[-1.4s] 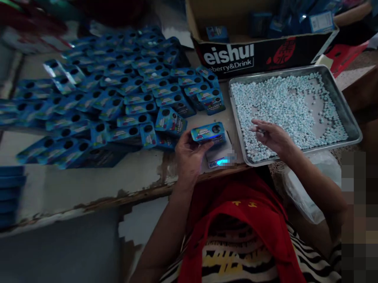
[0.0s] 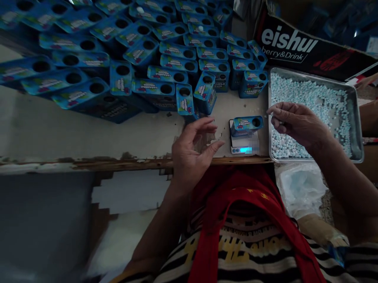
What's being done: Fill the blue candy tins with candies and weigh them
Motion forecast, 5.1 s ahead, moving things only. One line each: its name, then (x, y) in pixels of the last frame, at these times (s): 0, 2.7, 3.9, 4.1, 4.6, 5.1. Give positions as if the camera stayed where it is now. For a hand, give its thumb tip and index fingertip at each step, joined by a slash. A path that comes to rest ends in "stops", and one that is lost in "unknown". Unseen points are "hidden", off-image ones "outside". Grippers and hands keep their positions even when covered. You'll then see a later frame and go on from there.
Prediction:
left hand: (226, 141)/(213, 118) (198, 128)/(182, 118) (242, 131)/(237, 113) (236, 131)/(229, 110) (232, 134)/(227, 119) (237, 136)/(225, 103)
right hand: (267, 108)/(269, 114) (284, 131)/(285, 128) (264, 120)/(256, 125) (286, 98)/(282, 103) (268, 133)/(265, 124) (314, 109)/(307, 115)

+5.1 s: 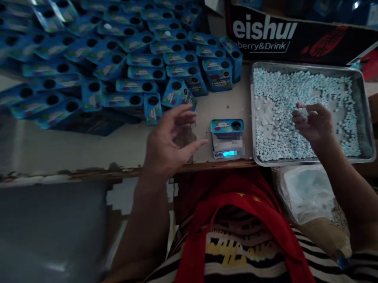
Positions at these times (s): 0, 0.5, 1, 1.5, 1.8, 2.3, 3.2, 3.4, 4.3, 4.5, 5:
blue candy tin: (227, 127) (233, 124) (270, 121) (233, 122) (236, 125) (269, 113) (224, 127) stops
left hand: (211, 141)/(191, 107) (240, 133)/(230, 118) (273, 129)/(270, 114) (242, 130)/(231, 115) (232, 126)/(242, 118) (272, 115)/(277, 113) (216, 138)/(199, 113) (207, 141)/(190, 115) (201, 147)/(182, 123) (213, 145)/(192, 119) (224, 141)/(199, 114)
right hand: (306, 103)/(299, 110) (301, 88)/(278, 106) (316, 67)/(279, 85) (313, 95)/(307, 111) (295, 103)/(286, 109) (277, 111)/(273, 113) (234, 128)/(227, 124) (238, 126)/(228, 124) (243, 116)/(250, 117) (243, 115)/(250, 121) (268, 117)/(274, 120)

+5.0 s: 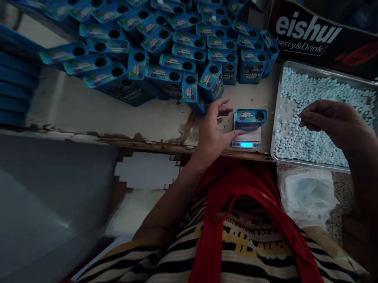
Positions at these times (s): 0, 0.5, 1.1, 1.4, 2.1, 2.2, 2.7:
blue candy tin: (250, 118) (295, 111) (251, 118) stops
left hand: (246, 132)/(229, 102) (291, 114)/(303, 114) (249, 128)/(240, 112) (232, 129)/(220, 106) (234, 117)/(232, 90) (239, 118)/(241, 97) (241, 128)/(243, 95)
right hand: (298, 114)/(302, 119) (307, 102)/(290, 112) (293, 117)/(294, 114) (271, 108)/(277, 114) (271, 151)/(271, 153) (267, 154)/(268, 158) (264, 149)/(263, 154)

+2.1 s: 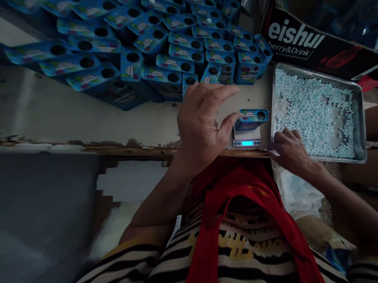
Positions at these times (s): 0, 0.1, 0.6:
left hand: (242, 115)/(240, 90) (245, 117)/(247, 97) (242, 127)/(244, 95)
right hand: (270, 147)/(270, 149) (266, 150)/(266, 154) (263, 146)/(262, 151)

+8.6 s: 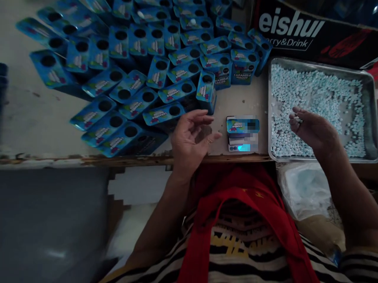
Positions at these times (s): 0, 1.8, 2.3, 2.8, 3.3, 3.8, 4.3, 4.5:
blue candy tin: (243, 127) hidden outside outside stops
blue candy tin: (127, 140) (127, 140) (127, 140) (128, 136) (222, 132) (245, 125) stops

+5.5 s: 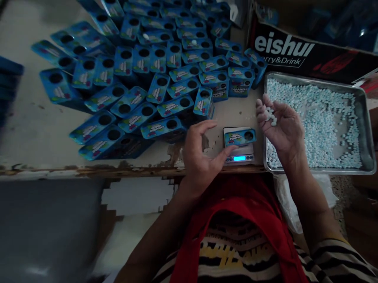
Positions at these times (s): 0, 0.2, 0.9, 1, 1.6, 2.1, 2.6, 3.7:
blue candy tin: (240, 138) (240, 138) (240, 138) (240, 138) (240, 138) (240, 138) (225, 118) hidden
blue candy tin: (203, 105) (203, 105) (203, 105) (203, 105) (203, 105) (203, 105) (203, 105) (245, 121)
left hand: (235, 145)/(215, 125) (226, 144)/(204, 124) (212, 147)/(201, 134) (212, 147)/(202, 134) (208, 147)/(206, 133) (226, 143)/(220, 121) (225, 127)/(226, 106) unknown
right hand: (266, 97)/(259, 99) (265, 108)/(262, 108) (249, 141)/(243, 125) (248, 143)/(242, 121) (258, 135)/(246, 120) (292, 122)/(297, 123) (258, 98)/(256, 105) (253, 127)/(254, 130)

